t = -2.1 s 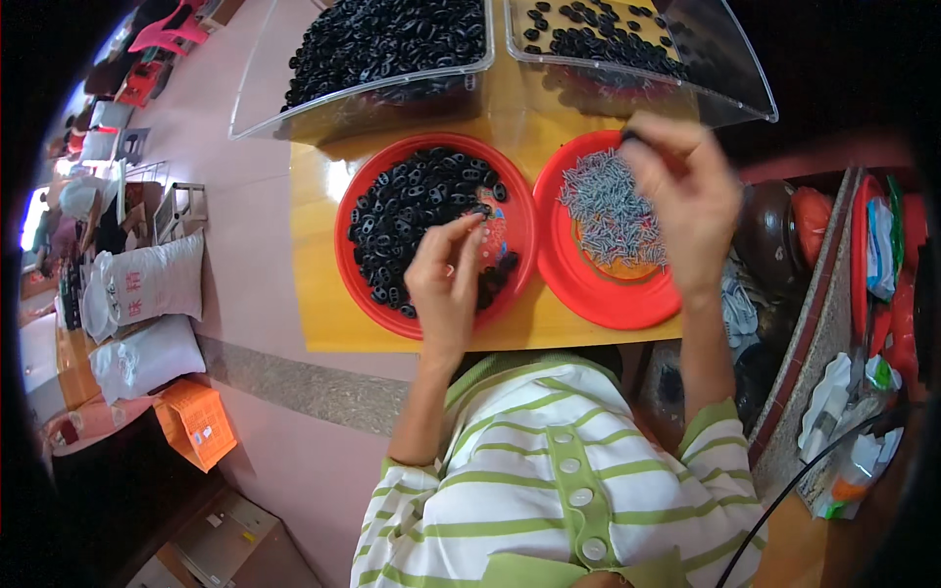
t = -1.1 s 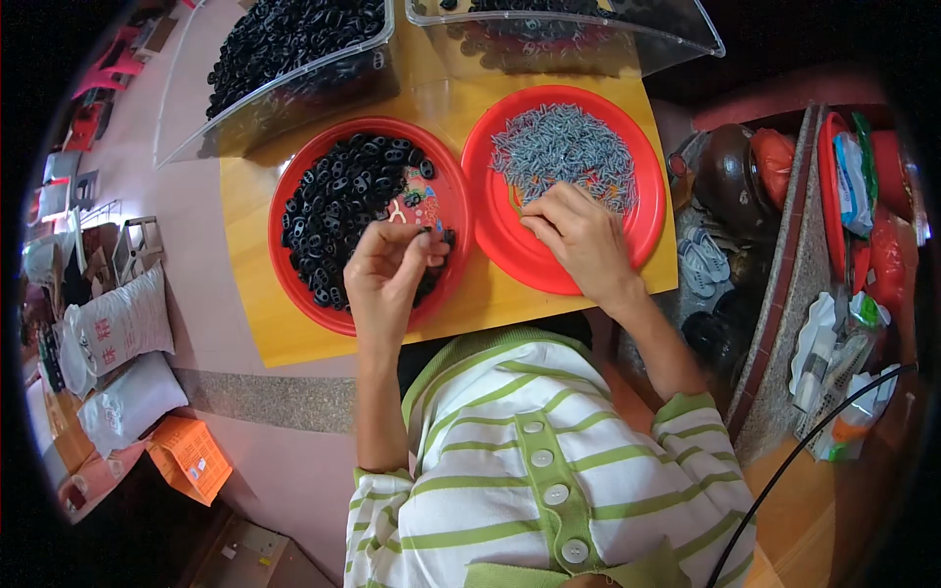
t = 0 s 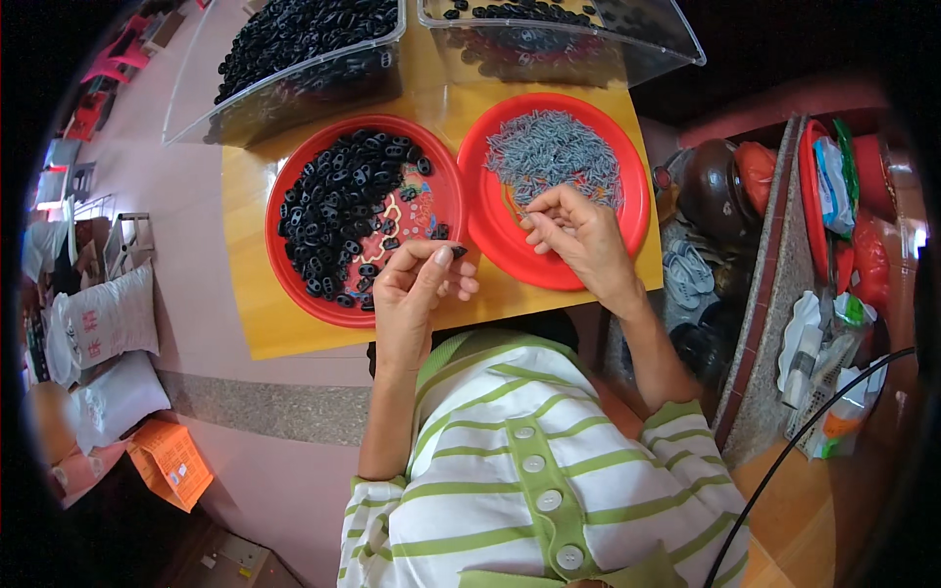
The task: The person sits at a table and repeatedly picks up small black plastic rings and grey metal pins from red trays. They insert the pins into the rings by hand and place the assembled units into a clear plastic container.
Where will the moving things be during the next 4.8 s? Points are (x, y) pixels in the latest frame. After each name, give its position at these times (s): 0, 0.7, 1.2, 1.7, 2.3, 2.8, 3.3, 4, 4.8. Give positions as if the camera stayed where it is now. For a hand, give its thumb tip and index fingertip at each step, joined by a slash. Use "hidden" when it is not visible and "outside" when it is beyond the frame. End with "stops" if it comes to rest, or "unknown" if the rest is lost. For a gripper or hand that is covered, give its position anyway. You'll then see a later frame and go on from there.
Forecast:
small black plastic ring: (457, 251) (527, 227) (529, 224) (497, 233) (483, 236) (484, 232) (432, 230) (427, 231) (436, 222)
grey metal pin: (522, 213) (531, 224) (538, 224) (511, 230) (500, 231) (493, 231) hidden hidden hidden
black oval plastic ring: hidden hidden hidden hidden hidden hidden hidden (416, 158) (455, 208)
left hand: (444, 254)/(453, 247) (522, 234)/(524, 232) (514, 228)/(518, 221) (492, 240)/(492, 229) (473, 240)/(485, 232) (476, 238)/(485, 232) (422, 232)/(428, 229) (420, 237)/(425, 232) (429, 227)/(436, 223)
right hand: (536, 219)/(531, 213) (544, 232)/(535, 222) (556, 232)/(555, 221) (530, 250)/(528, 238) (520, 238)/(515, 228) (510, 235)/(508, 230) (447, 186)/(452, 177) (437, 185)/(434, 175) (471, 211)/(461, 195)

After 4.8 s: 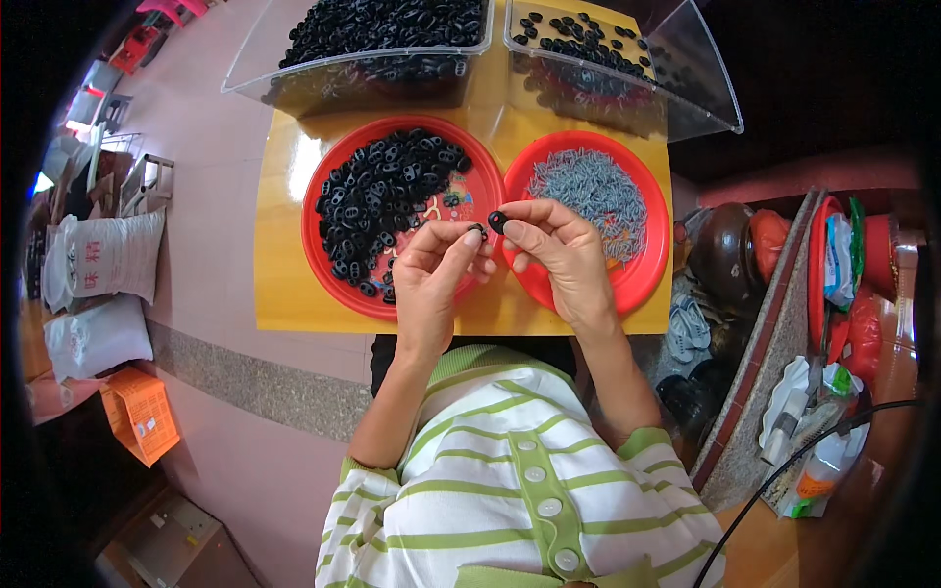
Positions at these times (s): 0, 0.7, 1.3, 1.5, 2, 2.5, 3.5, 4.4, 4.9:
small black plastic ring: (478, 231) (480, 232) (482, 227) (480, 229) (506, 247) (513, 255) hidden hidden hidden
black oval plastic ring: (498, 222) (494, 225) (484, 224) (482, 226) (508, 246) (514, 254) hidden hidden hidden
left hand: (471, 235)/(477, 232) (475, 239)/(483, 231) (467, 231)/(478, 232) (460, 231)/(468, 235) (494, 253)/(500, 234) (498, 256)/(501, 241) (450, 195)/(449, 189) (448, 215)/(445, 208) (476, 256)/(481, 240)
right hand: (513, 228)/(506, 211) (507, 232)/(501, 216) (494, 242)/(494, 219) (489, 247)/(493, 218) (511, 265)/(511, 242) (512, 268)/(513, 250) (773, 517)/(795, 581) (523, 459)/(505, 449) (559, 251)/(568, 245)

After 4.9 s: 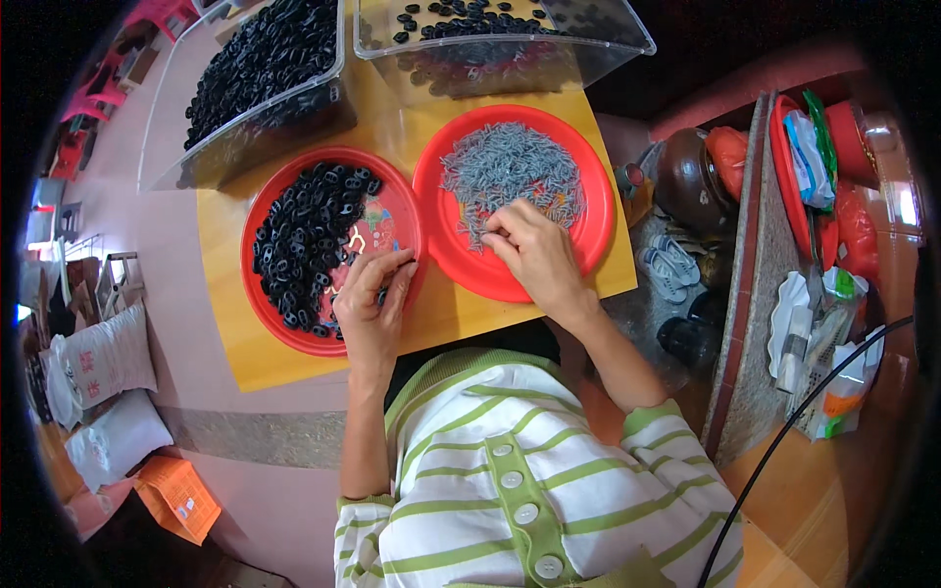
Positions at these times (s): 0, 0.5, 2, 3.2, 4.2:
red tray of grey pins: (513, 201) (514, 201) (517, 183) stops
small black plastic ring: (413, 259) (432, 266) (433, 264) (454, 300) (456, 288)
left hand: (408, 270)/(407, 254) (426, 277)/(424, 261) (428, 275)/(426, 261) (447, 312)/(446, 299) (453, 299)/(451, 286)
right hand: (493, 238)/(500, 229) (600, 194)/(613, 174) (498, 202)/(501, 189) (483, 200)/(486, 192) (504, 211)/(509, 207)

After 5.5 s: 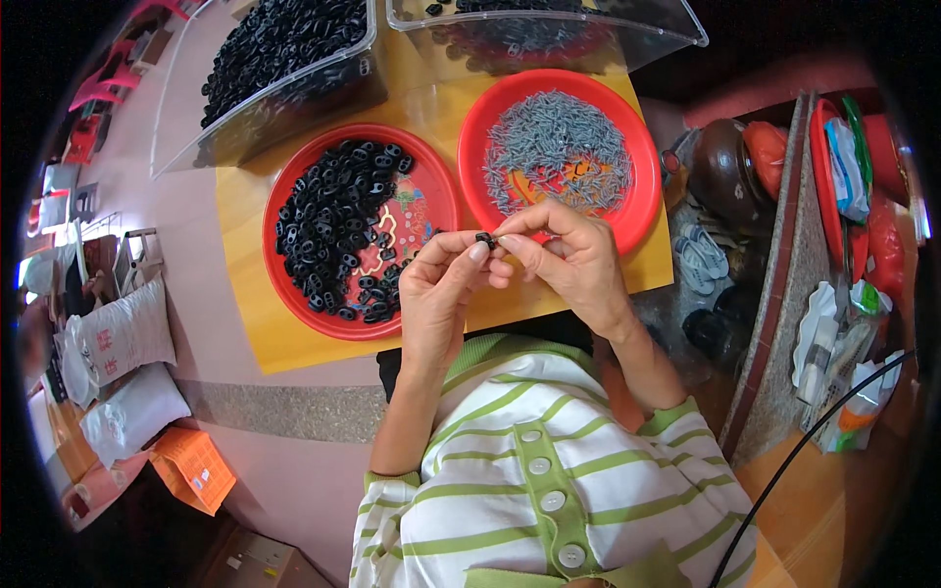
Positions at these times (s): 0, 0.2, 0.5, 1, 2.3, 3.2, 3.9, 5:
small black plastic ring: (484, 240) (481, 239) (476, 238) (420, 230) (400, 243) (402, 254) (428, 244) (434, 236)
black oval plastic ring: hidden hidden hidden hidden (419, 196) (428, 254) (439, 243) (435, 233)
left hand: (474, 247)/(485, 237) (471, 247)/(483, 238) (468, 247)/(477, 239) (414, 238)/(418, 231) (397, 253)/(398, 245) (395, 260)/(399, 253) (421, 251)/(425, 247) (422, 243)/(433, 237)
right hand: (512, 240)/(508, 232) (507, 242)/(505, 236) (493, 243)/(494, 234) (430, 177)/(435, 166) (425, 199)/(415, 183) (444, 253)/(432, 238) (455, 240)/(439, 228) (450, 230)/(439, 218)

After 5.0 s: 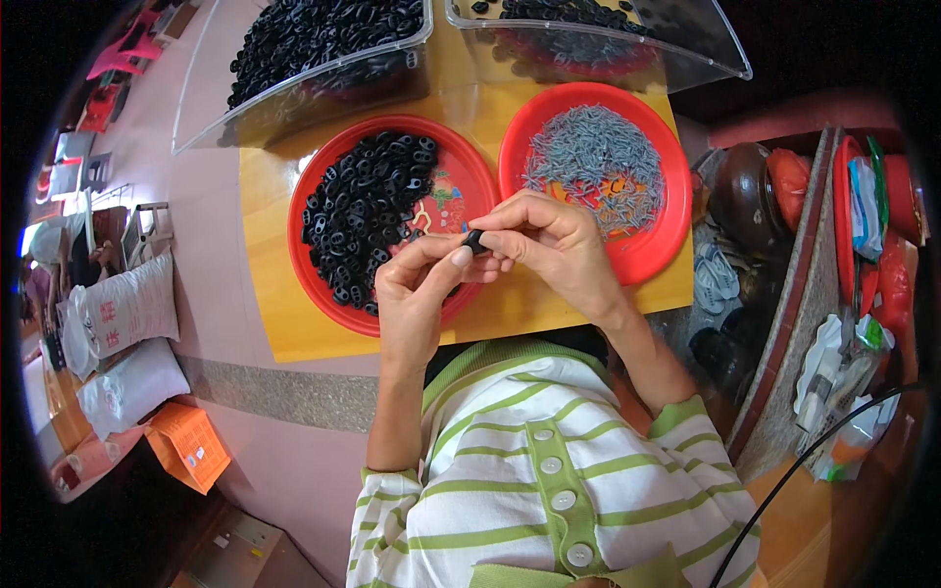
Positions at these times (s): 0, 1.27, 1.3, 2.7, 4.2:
small black plastic ring: (473, 243) (518, 264) (517, 264) (610, 9) hidden
black oval plastic ring: (475, 240) (518, 263) (516, 263) (610, 9) hidden
small black plastic ring: hidden hidden hidden (420, 243) (497, 265)
left hand: (460, 248)/(471, 242) (509, 277)/(508, 253) (511, 279)/(510, 254) (420, 254)/(413, 239) (496, 278)/(486, 267)
right hand: (491, 238)/(480, 224) (517, 288)/(520, 255) (516, 291)/(521, 257) (608, 37)/(611, 14) (566, 218)/(567, 209)

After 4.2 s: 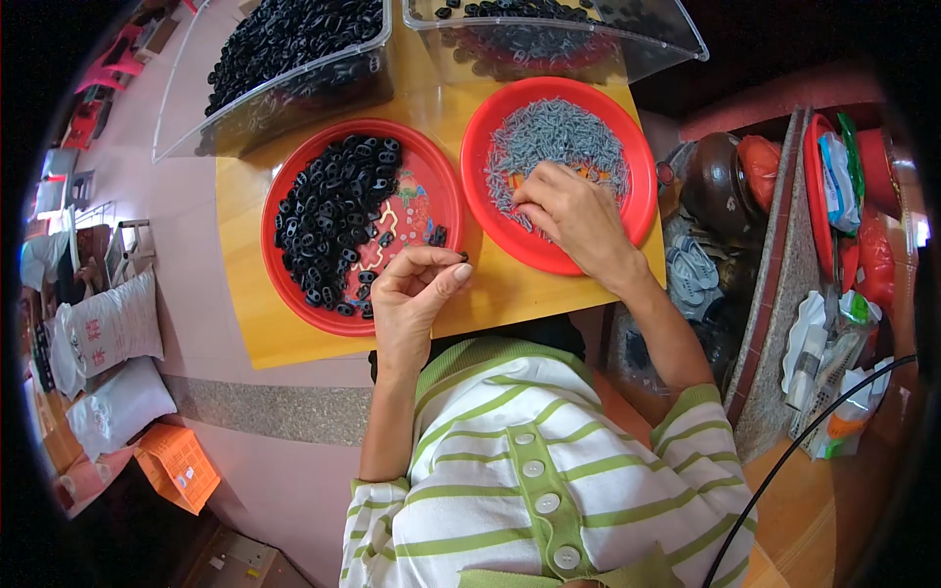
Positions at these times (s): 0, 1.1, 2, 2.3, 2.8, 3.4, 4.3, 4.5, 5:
small black plastic ring: (463, 257) (452, 256) (457, 252) (461, 249) (466, 252) (446, 256) (435, 263) (411, 264) (408, 261)
grey metal pin: hidden hidden (525, 202) (497, 235) (496, 238) (456, 252) (440, 261) (417, 264) hidden
left hand: (463, 270)/(453, 260) (450, 266)/(445, 252) (449, 257)/(453, 250) (452, 251)/(461, 239) (454, 255)/(459, 236) (438, 262)/(449, 251) (430, 267)/(438, 260) (407, 271)/(416, 263) (404, 269)/(411, 260)
right hand: (530, 209)/(531, 200) (526, 209)/(532, 202) (539, 208)/(538, 204) (512, 237)/(505, 225) (511, 245)/(504, 238) (472, 252)/(468, 246) (451, 264)/(448, 260) (432, 265)/(424, 255) (389, 194)/(387, 176)

